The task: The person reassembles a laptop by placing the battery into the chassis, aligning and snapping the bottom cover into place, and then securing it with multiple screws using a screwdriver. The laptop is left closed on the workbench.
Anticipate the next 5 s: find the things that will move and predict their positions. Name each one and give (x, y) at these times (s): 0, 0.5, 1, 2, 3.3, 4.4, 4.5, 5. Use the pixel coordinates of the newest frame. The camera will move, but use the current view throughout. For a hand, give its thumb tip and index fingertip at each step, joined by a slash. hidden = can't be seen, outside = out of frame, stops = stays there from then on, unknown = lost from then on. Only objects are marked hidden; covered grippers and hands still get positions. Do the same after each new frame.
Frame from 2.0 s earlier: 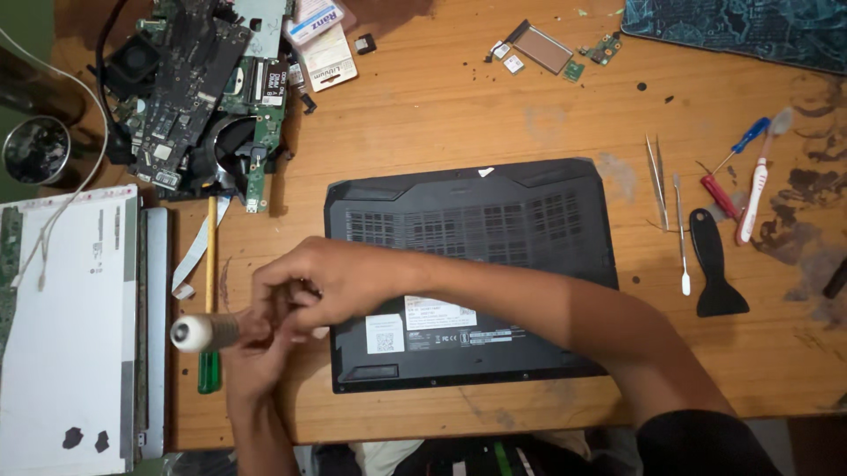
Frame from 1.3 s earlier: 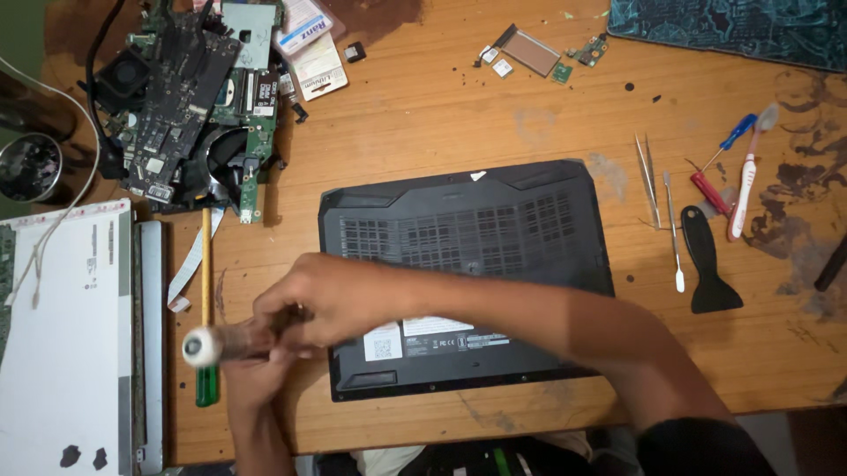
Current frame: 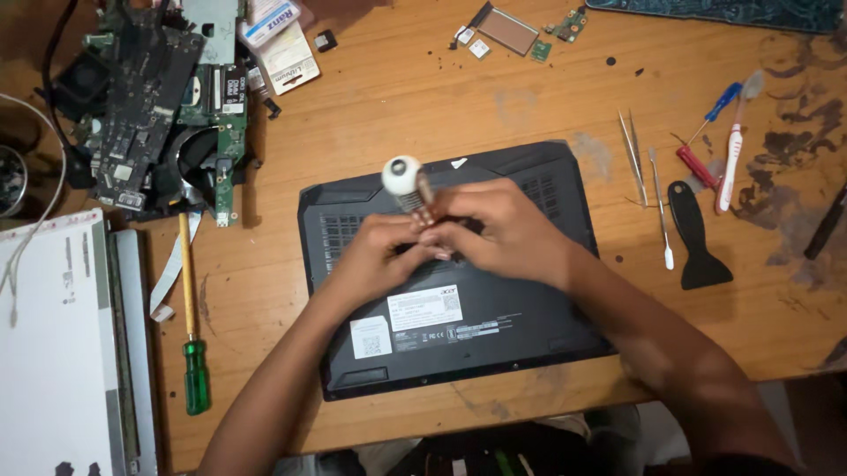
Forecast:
white and red screwdriver: (418, 209) (462, 220) (438, 223) (456, 207) (468, 182) (547, 128) (636, 154) (693, 161)
left hand: (439, 255)/(445, 244) (460, 259)/(459, 237) (460, 264)/(447, 246) (451, 250)/(456, 238) (451, 247)/(452, 233) (442, 240)/(458, 222) (442, 239)/(458, 224) (449, 236)/(459, 229)
right hand: (429, 237)/(423, 225) (445, 256)/(458, 228) (450, 245)/(439, 233) (452, 242)/(442, 233) (458, 231)/(448, 219) (527, 188)/(518, 195) (588, 188)/(576, 198) (652, 180)/(643, 184)

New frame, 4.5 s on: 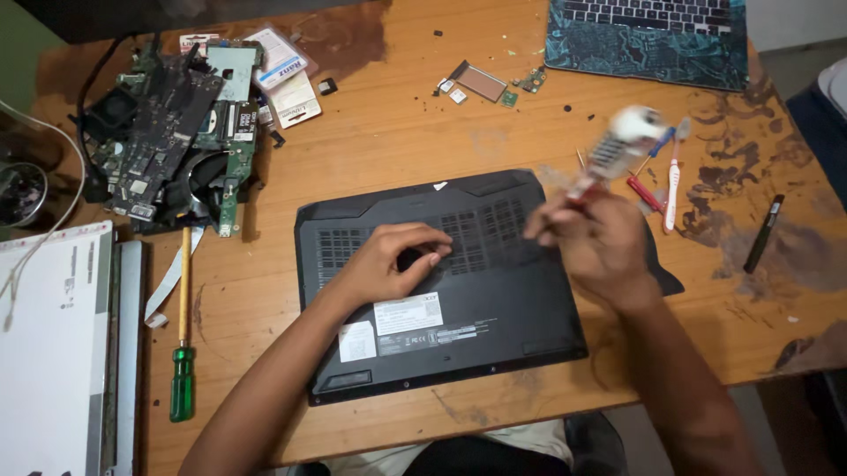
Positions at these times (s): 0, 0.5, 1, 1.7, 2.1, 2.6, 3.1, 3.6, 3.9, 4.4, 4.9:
white and red screwdriver: (592, 178) (644, 192) (614, 200) (592, 196) (605, 201) (660, 252) (673, 338) (684, 367) (664, 380) (555, 369) (536, 369)
left hand: (433, 257)/(448, 243) (440, 254)/(448, 249) (445, 246)/(450, 240) (568, 241)/(574, 230) (576, 241)/(583, 234) (592, 283)/(602, 281) (611, 357)/(617, 353) (609, 364)/(609, 358) (588, 363)/(602, 369) (505, 372)/(521, 371) (508, 380)/(519, 372)
right hand: (555, 206)/(547, 217) (612, 208)/(606, 213) (581, 219)/(591, 214) (575, 229)/(575, 214) (581, 230)/(585, 218) (621, 266)/(630, 265) (655, 339)/(628, 348) (650, 371)/(652, 363) (606, 379)/(615, 369) (543, 374)/(527, 372) (521, 391)/(518, 366)

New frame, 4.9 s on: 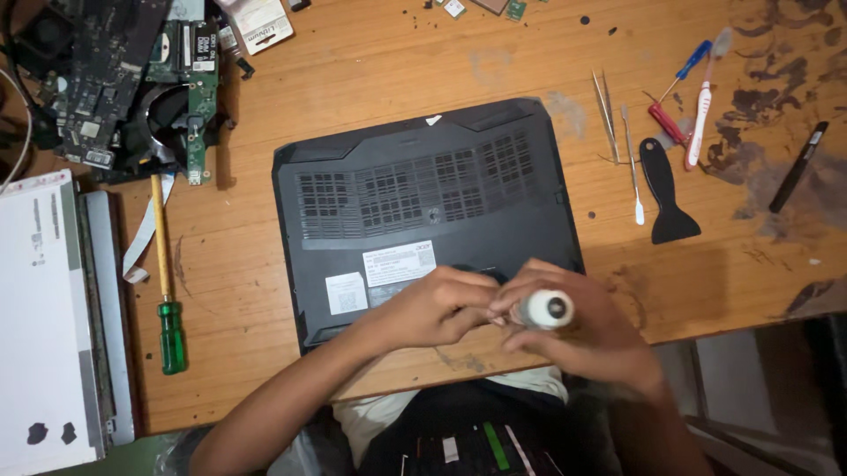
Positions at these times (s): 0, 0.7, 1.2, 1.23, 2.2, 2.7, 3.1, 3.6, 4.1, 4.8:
white and red screwdriver: (525, 312) (400, 331) (337, 376) (331, 381) (215, 367) (208, 389) (205, 403) (446, 237) (558, 221) (558, 221)
black Acer laptop: (430, 227) (430, 227) (430, 227) (430, 227) (430, 227) (430, 227) (430, 227) (430, 227) (430, 227) (436, 244)
left hand: (495, 321)/(508, 313) (413, 327)/(421, 318) (393, 343)/(395, 327) (393, 343)/(398, 328) (298, 340)/(301, 333) (292, 360)/(286, 342) (298, 362)/(288, 342) (260, 324)/(251, 301) (339, 287)/(276, 252) (297, 306)/(303, 265)
right hand: (508, 337)/(505, 311) (446, 318)/(424, 316) (392, 356)/(394, 336) (392, 360)/(391, 337) (305, 340)/(290, 331) (273, 369)/(267, 361) (260, 391)/(265, 364) (489, 213)/(495, 208) (567, 236)/(596, 211) (639, 233)/(603, 209)

